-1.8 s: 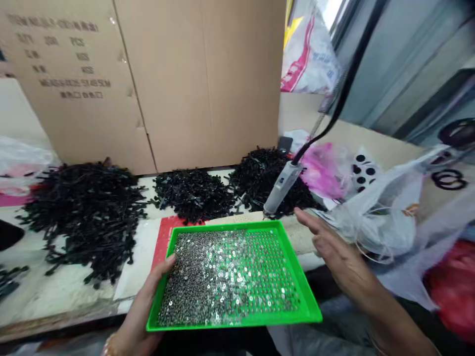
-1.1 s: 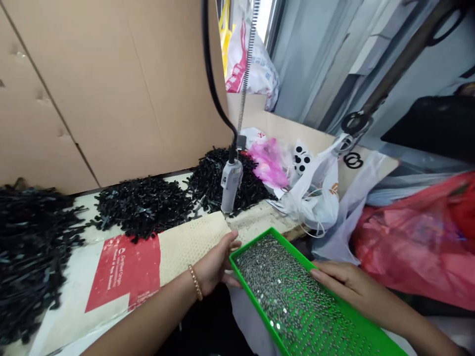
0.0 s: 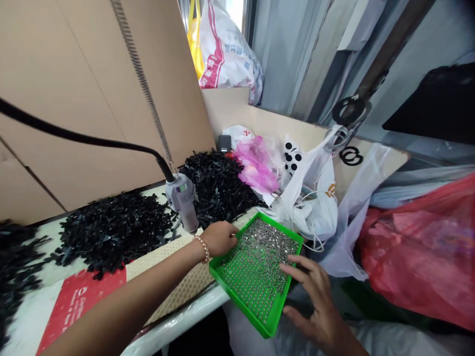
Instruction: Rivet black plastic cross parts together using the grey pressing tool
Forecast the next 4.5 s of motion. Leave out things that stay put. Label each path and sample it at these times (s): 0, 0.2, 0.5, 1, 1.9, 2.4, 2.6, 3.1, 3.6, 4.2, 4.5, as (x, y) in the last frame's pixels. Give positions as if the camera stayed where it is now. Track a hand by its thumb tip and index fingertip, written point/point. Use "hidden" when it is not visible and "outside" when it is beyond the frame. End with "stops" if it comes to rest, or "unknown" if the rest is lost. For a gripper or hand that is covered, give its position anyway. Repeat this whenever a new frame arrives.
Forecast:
green tray of small metal fasteners: (258, 269) (260, 259) (258, 252) (255, 250) (254, 250) (249, 244) (247, 239) (239, 228) (239, 229) (241, 233) (242, 234)
left hand: (234, 239)/(241, 245) (237, 232)/(244, 234) (238, 225)/(242, 226) (209, 256)/(217, 243) (231, 235)/(242, 226) (228, 217)/(238, 210) stops
right hand: (281, 303)/(282, 268) (266, 309)/(262, 288) (257, 304)/(253, 297) (259, 301)/(254, 293) (268, 302)/(261, 290) (248, 297)/(245, 289) (241, 286)/(238, 282) (228, 271)/(226, 269) (226, 271)/(224, 271) (225, 275)/(226, 272) (225, 276)/(225, 272)

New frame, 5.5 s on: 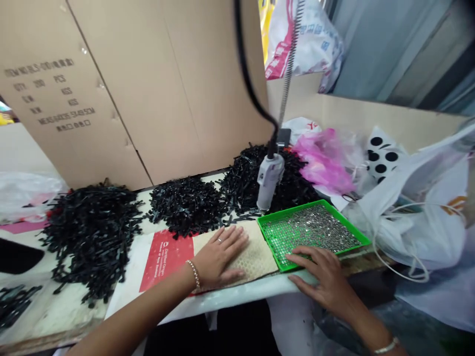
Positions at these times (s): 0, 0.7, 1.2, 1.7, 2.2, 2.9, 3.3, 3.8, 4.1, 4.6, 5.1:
green tray of small metal fasteners: (312, 233) (305, 235) stops
cream honeycomb-textured mat: (235, 255) (228, 253) (225, 249) (227, 258) (228, 260) (224, 257) stops
left hand: (243, 275)/(247, 238) (184, 259)/(189, 247) (227, 288)/(234, 265) (209, 299)/(217, 271) (194, 301)/(197, 275) (238, 276)/(241, 250) (236, 276)/(239, 250) (278, 291)/(279, 254) (271, 289)/(276, 254) (273, 295)/(273, 250) (273, 292)/(272, 250)
right hand: (293, 273)/(287, 260) (233, 276)/(219, 250) (237, 267)/(216, 245) (228, 280)/(215, 254) (224, 294)/(218, 259) (270, 260)/(265, 243) (270, 255)/(265, 241) (301, 235)/(300, 219) (286, 238)/(280, 221) (273, 245)/(262, 229) (302, 237)/(303, 220)

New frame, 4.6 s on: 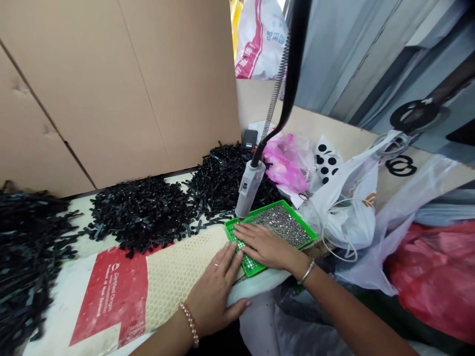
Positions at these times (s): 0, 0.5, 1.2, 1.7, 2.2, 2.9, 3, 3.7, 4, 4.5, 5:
left hand: (246, 301)/(245, 254) (245, 298)/(244, 255) (245, 299)/(240, 250) (242, 286)/(241, 249) (241, 285)/(241, 249) (241, 284)/(240, 249) (240, 284)/(241, 250) (241, 287)/(244, 256) (239, 289)/(243, 257) (237, 284)/(240, 253) (237, 283)/(240, 250)
right hand: (244, 248)/(233, 232) (270, 237)/(269, 219) (280, 250)/(269, 232) (252, 249)/(242, 232) (276, 244)/(265, 227) (273, 248)/(260, 238) (257, 253)/(244, 241) (247, 243)/(236, 236) (252, 233)/(242, 226) (251, 262)/(238, 258) (258, 275)/(248, 261)

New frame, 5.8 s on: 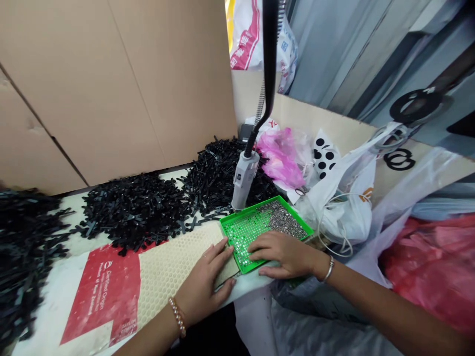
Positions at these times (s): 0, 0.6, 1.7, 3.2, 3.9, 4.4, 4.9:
right hand: (261, 271)/(250, 261) (255, 240)/(246, 224) (280, 243)/(269, 233) (281, 250)/(269, 237) (276, 232)/(273, 215) (271, 226)/(267, 212) (277, 224)/(270, 214)

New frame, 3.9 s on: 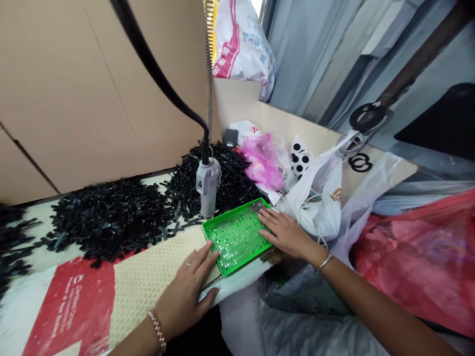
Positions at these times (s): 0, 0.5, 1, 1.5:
right hand: (257, 232)/(255, 216) (253, 227)/(250, 213) (258, 225)/(252, 216) (270, 234)/(263, 235)

